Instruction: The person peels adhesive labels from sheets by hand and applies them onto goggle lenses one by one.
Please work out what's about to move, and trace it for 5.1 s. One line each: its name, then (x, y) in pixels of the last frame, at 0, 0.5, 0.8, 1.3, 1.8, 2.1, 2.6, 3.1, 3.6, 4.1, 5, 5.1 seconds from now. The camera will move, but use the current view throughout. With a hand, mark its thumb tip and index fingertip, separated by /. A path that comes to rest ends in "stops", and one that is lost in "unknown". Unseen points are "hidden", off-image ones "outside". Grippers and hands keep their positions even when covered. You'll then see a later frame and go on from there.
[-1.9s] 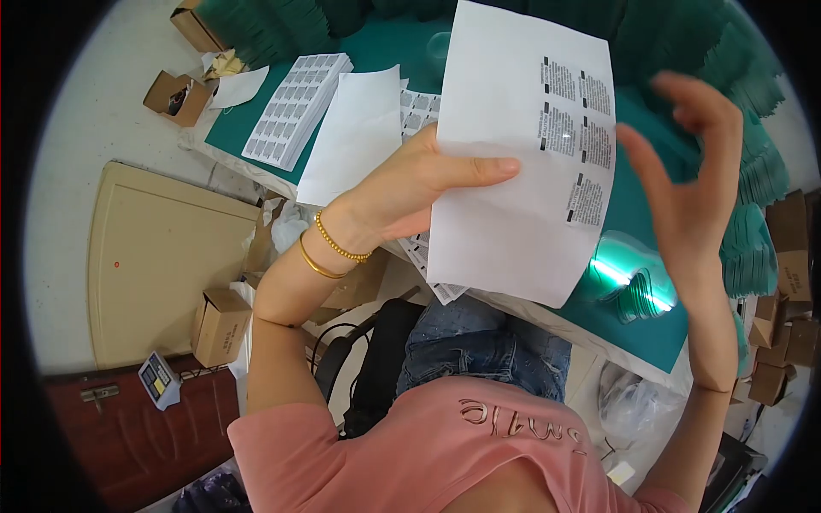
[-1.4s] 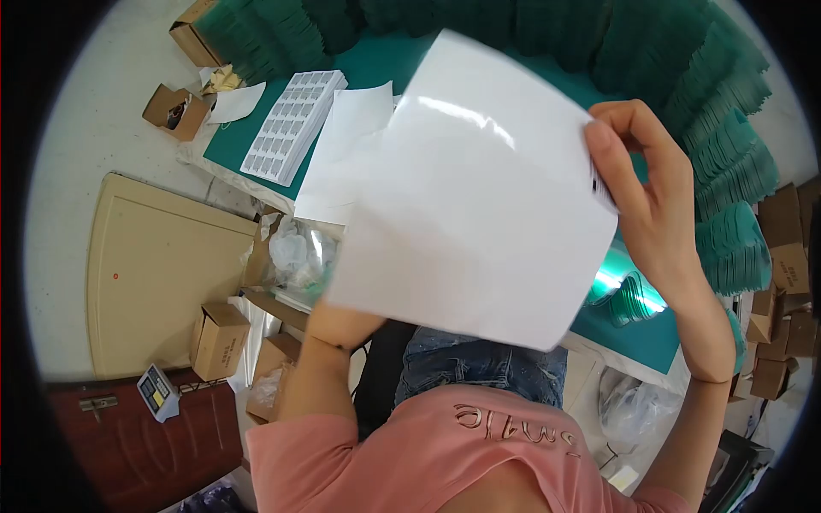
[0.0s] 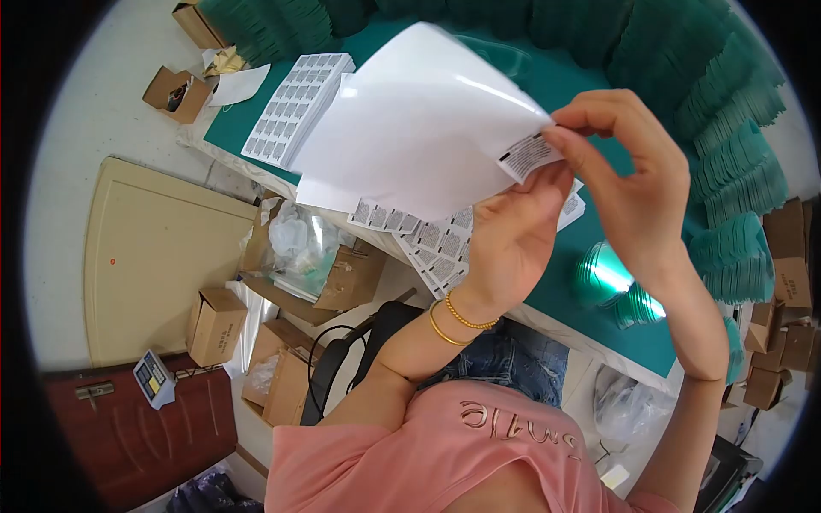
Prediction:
white label backing sheet: (436, 128) (470, 221) (503, 227) (543, 117) (559, 106) (584, 108) (554, 153) (487, 208) (484, 194) stops
clear printed label: hidden hidden hidden (589, 108) (610, 115) (615, 123) (638, 127) (643, 160) (606, 190) (616, 225) (649, 274) (653, 279)
clear printed label: hidden hidden hidden (633, 122) (642, 118) (637, 119) (658, 118) (673, 174) (639, 197) (600, 222) hidden hidden
clear printed label: hidden hidden hidden (575, 173) (596, 178) (595, 183) (593, 190) (507, 186) stops
clear printed label: hidden hidden hidden (617, 180) (620, 184) (621, 186) (623, 190) (528, 194) stops
left hand: (543, 195)/(545, 131) (501, 255)/(515, 199) (403, 216)/(482, 184) (522, 186)/(559, 145) (568, 191)/(569, 180) (572, 189)/(572, 180) (552, 181)/(566, 162) (484, 167)/(471, 139) (596, 214)/(600, 176) (607, 219)/(623, 217) (629, 272)/(632, 265) (627, 287)/(631, 278)
right hand: (561, 139)/(567, 120) (604, 212)/(613, 193) (617, 242)/(628, 217) (631, 194)/(668, 185) (618, 169)/(623, 152) (614, 174)/(626, 167) (673, 146)/(662, 152) (698, 176)/(683, 172) (620, 240)/(606, 204) (624, 246)/(632, 200) (661, 268)/(657, 277) (663, 274)/(660, 284)

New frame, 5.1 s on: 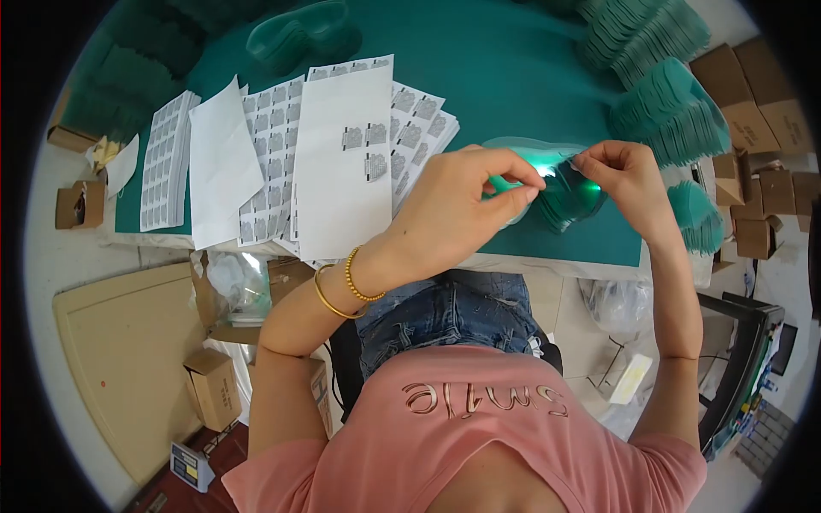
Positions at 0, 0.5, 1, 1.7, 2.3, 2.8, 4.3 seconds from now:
clear printed label: (567, 169) (578, 174) (584, 173) hidden hidden hidden hidden
clear printed label: hidden hidden hidden hidden (343, 151) (421, 131) (578, 158)
green-tinted goggle lens: (298, 28) (298, 28) (298, 28) (296, 26) outside (548, 162) (555, 168)
left hand: (523, 192)/(526, 180) (551, 212)/(554, 202) (558, 199)/(560, 194) (470, 214)/(473, 205) (332, 158)/(339, 143) (393, 133)/(410, 122) (537, 184)/(574, 169)
right hand: (576, 159)/(580, 171) (587, 163)/(594, 173) (592, 163)/(599, 172) (296, 15)/(295, 4) outside (566, 168)/(558, 133) (603, 138)/(612, 132)

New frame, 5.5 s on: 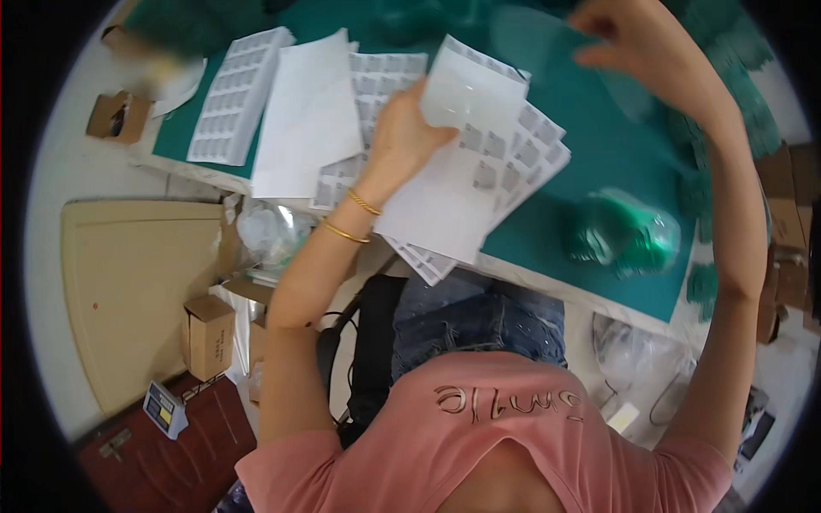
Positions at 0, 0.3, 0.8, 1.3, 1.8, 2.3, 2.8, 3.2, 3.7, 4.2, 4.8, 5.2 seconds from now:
white label backing sheet: (455, 156) (457, 154) (478, 137) (428, 37) (411, 63) (376, 128) (433, 109) (474, 125) (418, 117) stops
clear printed label: (471, 137) (473, 141) (500, 149) (467, 33) (476, 39) (506, 75) (529, 109) (567, 97) (527, 125) (591, 160) (647, 219) (661, 233)
clear printed label: (495, 146) (496, 150) (525, 165) (491, 75) (508, 85) (520, 103) (565, 137) (603, 101) (588, 132) (570, 166) hidden hidden
green-tinted goggle lens: (571, 54) (638, 215) (626, 219) stops
left hand: (455, 132)/(441, 91) (451, 134)/(439, 79) (465, 124)/(461, 102) (418, 150)/(465, 85) (474, 127)/(499, 118) (523, 141)/(540, 133) (501, 180)/(531, 181) (454, 177)/(480, 194) (507, 130)/(534, 117) (561, 166)/(575, 139) (628, 227)/(631, 219) (646, 268)/(652, 264)
right hand: (593, 60)/(588, 33) (663, 233)/(664, 203) (595, 117)/(594, 57) (590, 19)/(566, 22) (613, 31)/(624, 1) (548, 143)/(549, 124) (586, 134)/(582, 135) (634, 88)/(622, 98) (553, 208)/(546, 180) (591, 175)/(604, 158) (658, 226)/(662, 233) (672, 239)/(674, 249)

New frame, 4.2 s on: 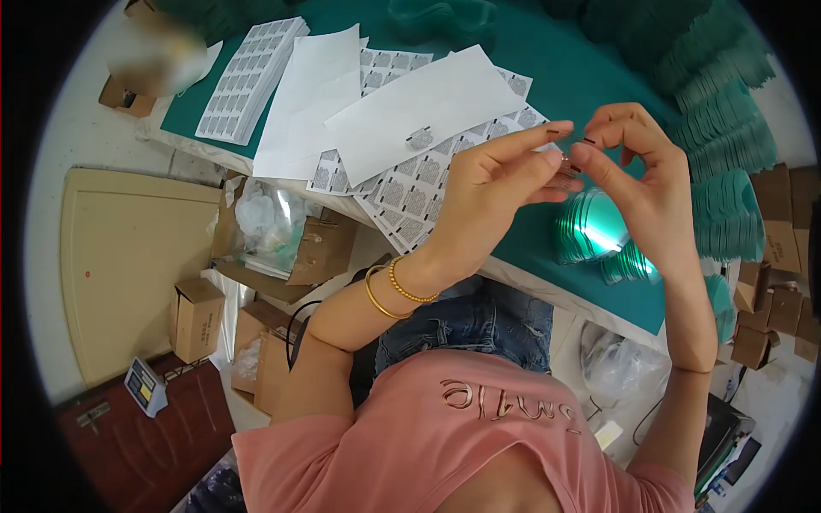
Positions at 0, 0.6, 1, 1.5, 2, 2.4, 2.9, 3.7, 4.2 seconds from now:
clear printed label: (580, 151) (642, 224) (656, 241) hidden hidden hidden hidden hidden hidden
clear printed label: (559, 156) hidden hidden hidden hidden (514, 145) (552, 159) (644, 223) (663, 241)
green-tinted goggle lens: (443, 13) (443, 13) (443, 13) (443, 13) (441, 8) outside (643, 224) (629, 232) (629, 232)
left hand: (548, 151)/(565, 130) (616, 220)/(619, 215) (634, 266)/(641, 262) (641, 267)/(638, 265) (562, 210)/(572, 200) (498, 148)/(509, 141) (542, 148)/(551, 141) (635, 206)/(640, 185) (645, 248)/(658, 236)
right hand: (578, 162)/(592, 148) (649, 228)/(653, 237) (663, 244)/(665, 255) (707, 181)/(707, 208) (447, 1)/outside outside (662, 234)/(666, 206) (656, 226)/(659, 245) (666, 243)/(668, 254)

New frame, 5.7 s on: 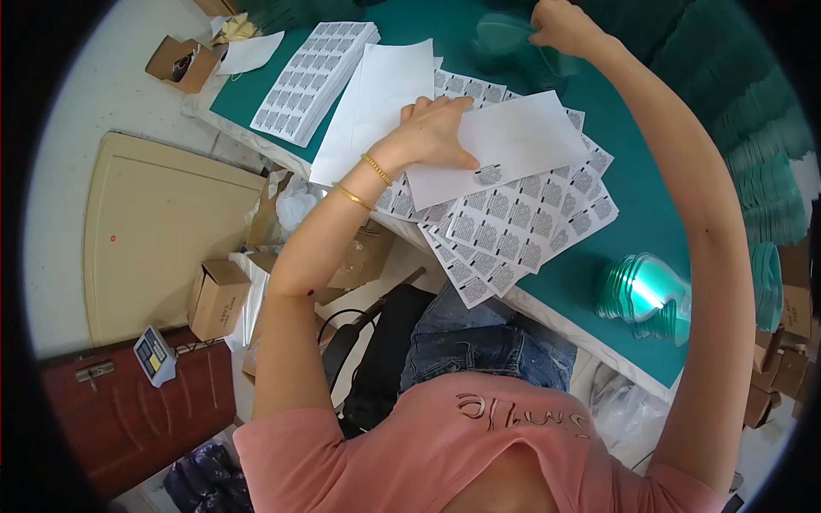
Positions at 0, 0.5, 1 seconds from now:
white label backing sheet: (498, 146) (490, 161) (514, 152)
green-tinted goggle lens: (526, 40) (679, 268) (668, 304)
left hand: (470, 167)/(466, 103) (486, 155)/(482, 141) (527, 184)/(526, 154)
right hand: (538, 38)/(534, 27) (703, 273)/(706, 244) (658, 276)/(666, 261)

